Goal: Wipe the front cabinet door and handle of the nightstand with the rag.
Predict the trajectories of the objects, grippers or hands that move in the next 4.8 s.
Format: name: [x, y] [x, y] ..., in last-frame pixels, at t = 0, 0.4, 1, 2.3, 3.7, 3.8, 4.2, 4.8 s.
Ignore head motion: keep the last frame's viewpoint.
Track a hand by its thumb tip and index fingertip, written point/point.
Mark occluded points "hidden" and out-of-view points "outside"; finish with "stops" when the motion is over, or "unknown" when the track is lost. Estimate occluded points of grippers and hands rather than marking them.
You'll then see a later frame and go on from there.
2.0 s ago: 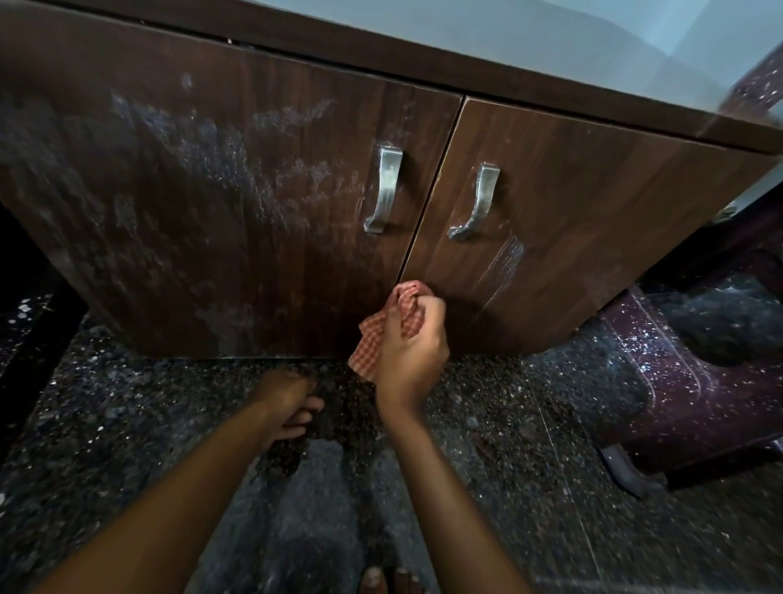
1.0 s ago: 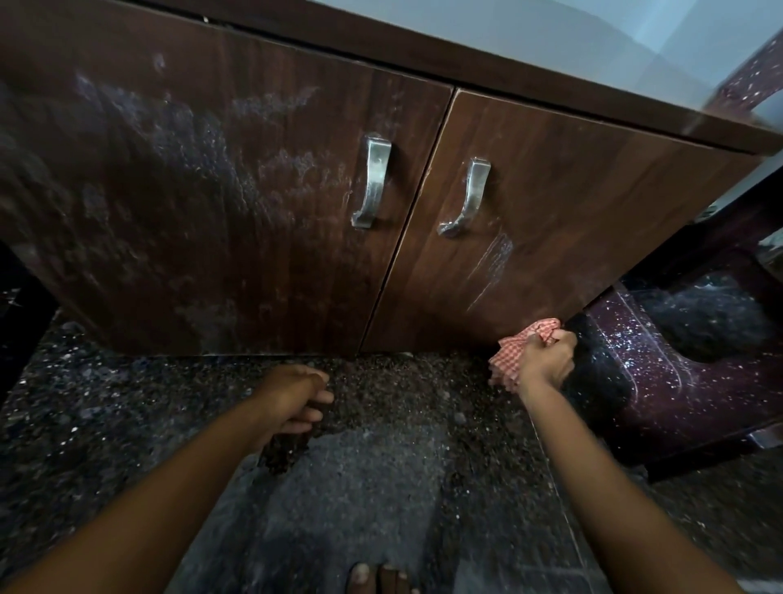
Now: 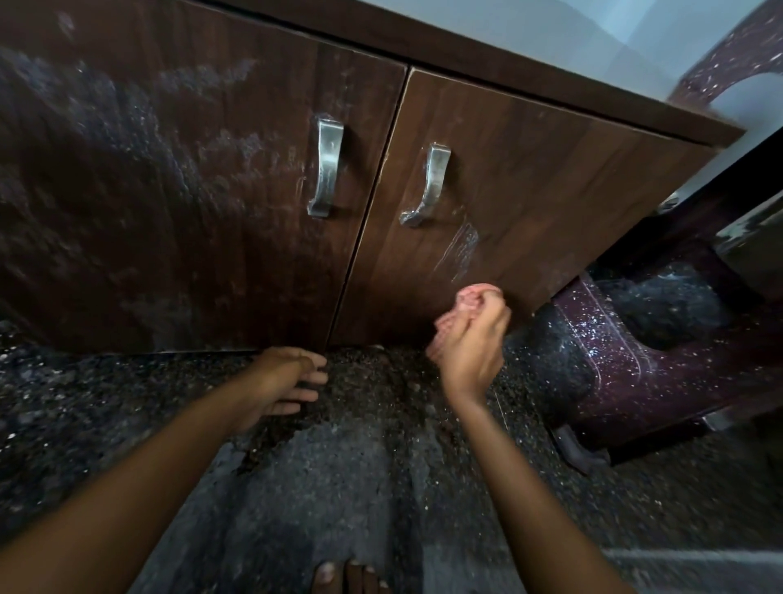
red checkered rag: [460, 315] [488, 314] [400, 274] [385, 279] [457, 286] [458, 262] [471, 227] [443, 224]
left hand: [312, 358]/[327, 363] [307, 361]/[324, 363] [308, 371]/[323, 371] [316, 372]/[332, 369] [347, 341]/[338, 312] [349, 343]/[339, 311] [358, 343]/[341, 308] [368, 345]/[358, 298]
right hand: [468, 304]/[481, 296] [502, 311]/[517, 302] [391, 290]/[396, 271] [376, 288]/[385, 271] [463, 291]/[480, 277] [462, 261]/[478, 246] [476, 223]/[495, 202] [449, 222]/[447, 195]

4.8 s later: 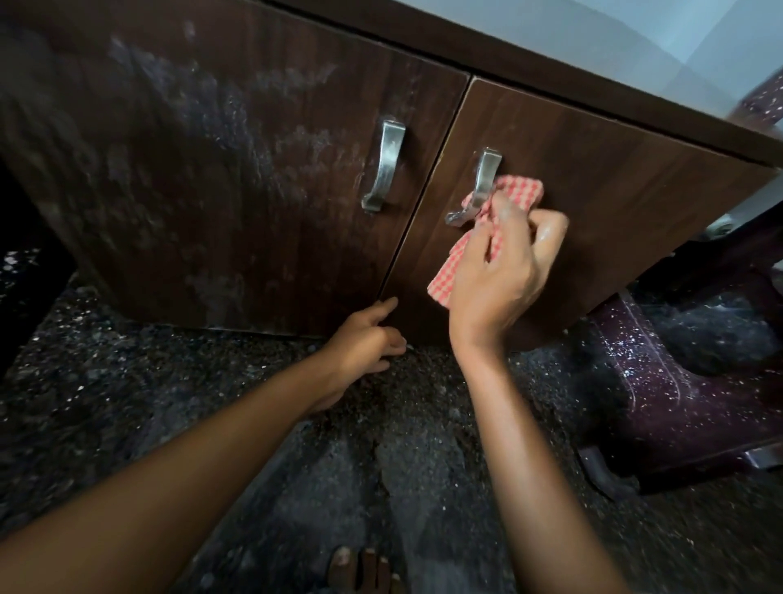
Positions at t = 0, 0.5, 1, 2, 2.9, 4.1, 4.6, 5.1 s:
red checkered rag: [487, 227] [463, 256] [490, 186] [445, 222] [412, 221] hidden [455, 302] [524, 205]
left hand: [403, 339]/[396, 294] [410, 344]/[412, 306] [403, 340]/[417, 306] [386, 347]/[414, 321] [359, 321]/[387, 316] unknown
right hand: [493, 225]/[493, 198] [479, 229]/[489, 192] [497, 198]/[502, 153] [442, 237]/[439, 200] [386, 223]/[465, 177] unknown

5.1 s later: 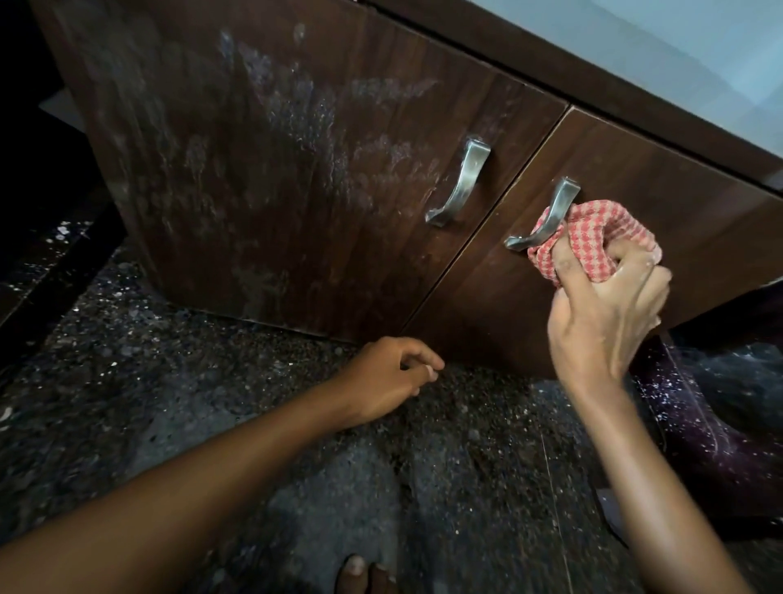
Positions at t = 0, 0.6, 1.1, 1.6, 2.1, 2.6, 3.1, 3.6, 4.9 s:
red checkered rag: [592, 239] [527, 277] [537, 148] [495, 170] [468, 206] [393, 290] [336, 330] [293, 323] [201, 283]
left hand: [433, 368]/[448, 369] [425, 361]/[446, 362] [327, 293]/[350, 286] [326, 279]/[351, 273] [294, 239]/[321, 228] [219, 228]/[249, 220] [96, 208]/[117, 208] [115, 279]/[138, 248] [124, 282]/[130, 237]
right hand: [570, 267]/[571, 224] [510, 299]/[555, 247] [534, 186]/[615, 113] [496, 212]/[514, 144] [464, 233]/[495, 178] [391, 308]/[409, 262] [347, 357]/[332, 319] [275, 347]/[268, 325] [150, 324]/[159, 305]

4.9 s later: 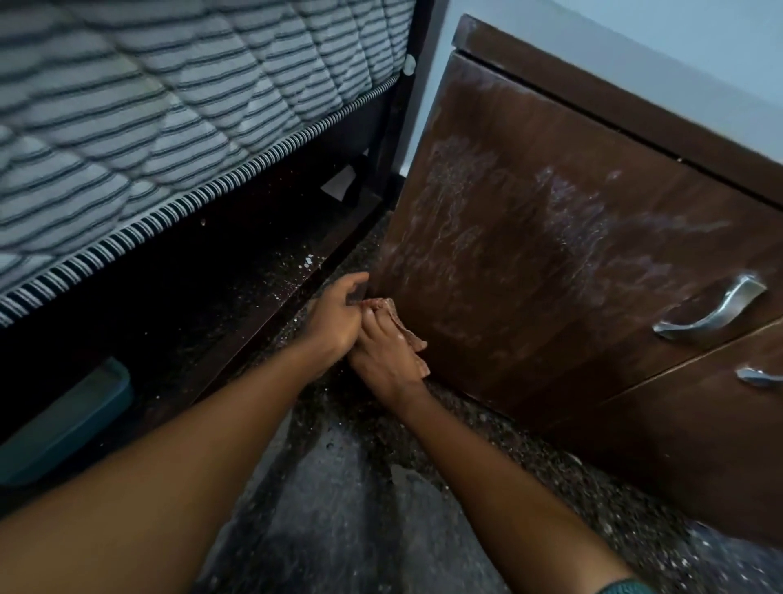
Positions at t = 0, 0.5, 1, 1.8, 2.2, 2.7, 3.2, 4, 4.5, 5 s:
red checkered rag: [396, 325] [521, 389] [468, 385] [497, 380] [412, 319] [371, 289] [380, 264] [409, 291] [391, 270] [401, 217]
left hand: [355, 313]/[365, 278] [358, 319]/[362, 295] [354, 313]/[363, 287] [364, 310]/[367, 288] [345, 324]/[362, 293] [335, 316]/[350, 300] [327, 317]/[343, 299] [351, 313]/[366, 295] [347, 319]/[365, 295] [352, 310]/[371, 283]
right hand: [358, 349]/[356, 333] [523, 417]/[504, 384] [452, 403]/[446, 378] [497, 404]/[483, 374] [413, 344]/[401, 318] [367, 317]/[355, 283] [376, 290]/[366, 258] [405, 313]/[397, 280] [390, 293]/[375, 263] [399, 242]/[391, 206]

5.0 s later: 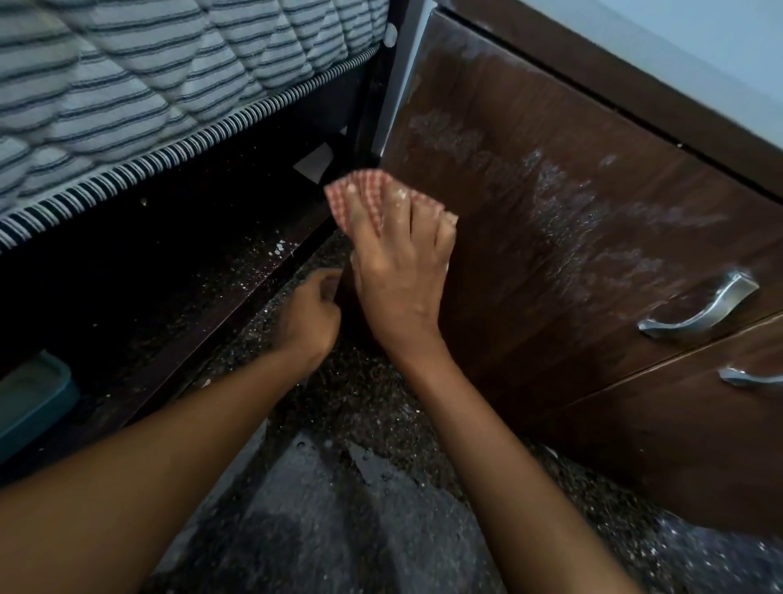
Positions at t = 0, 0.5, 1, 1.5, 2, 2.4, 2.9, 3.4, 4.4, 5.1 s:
red checkered rag: [377, 202] [395, 138] [438, 113] [457, 76] [403, 124] [554, 144] [424, 55] [403, 165] [644, 186] [592, 366]
left hand: [324, 302]/[345, 273] [335, 280]/[357, 243] [322, 285]/[345, 243] [325, 286]/[352, 246] [322, 285]/[350, 246] [327, 280]/[353, 243] [318, 284]/[349, 248] [320, 272]/[340, 237] [418, 266]/[381, 204] [410, 265]/[378, 204]
right hand: [374, 230]/[366, 189] [388, 175]/[395, 118] [419, 150]/[442, 81] [446, 115]/[466, 44] [404, 145]/[410, 88] [573, 152]/[575, 106] [415, 74]/outside [380, 197]/[384, 149] [639, 204]/[651, 157] [589, 374]/[629, 346]

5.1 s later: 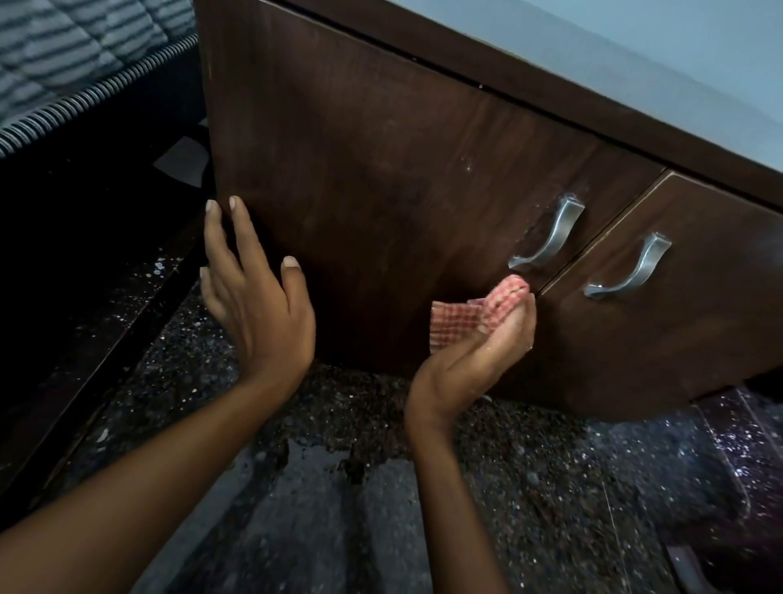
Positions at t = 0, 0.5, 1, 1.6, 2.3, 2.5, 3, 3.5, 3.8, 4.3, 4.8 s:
red checkered rag: [481, 312] [503, 275] [528, 231] [429, 338] [369, 224] [444, 252] [267, 158] [477, 178] [458, 222] [503, 297] [300, 272]
left hand: [284, 256]/[230, 199] [294, 251]/[230, 196] [294, 258]/[231, 197] [278, 258]/[225, 192] [215, 259]/[215, 193] [209, 259]/[203, 187] [115, 250]/[91, 186] [181, 252]/[159, 197] [174, 254]/[152, 201] [212, 265]/[197, 217] [132, 275]/[111, 224]

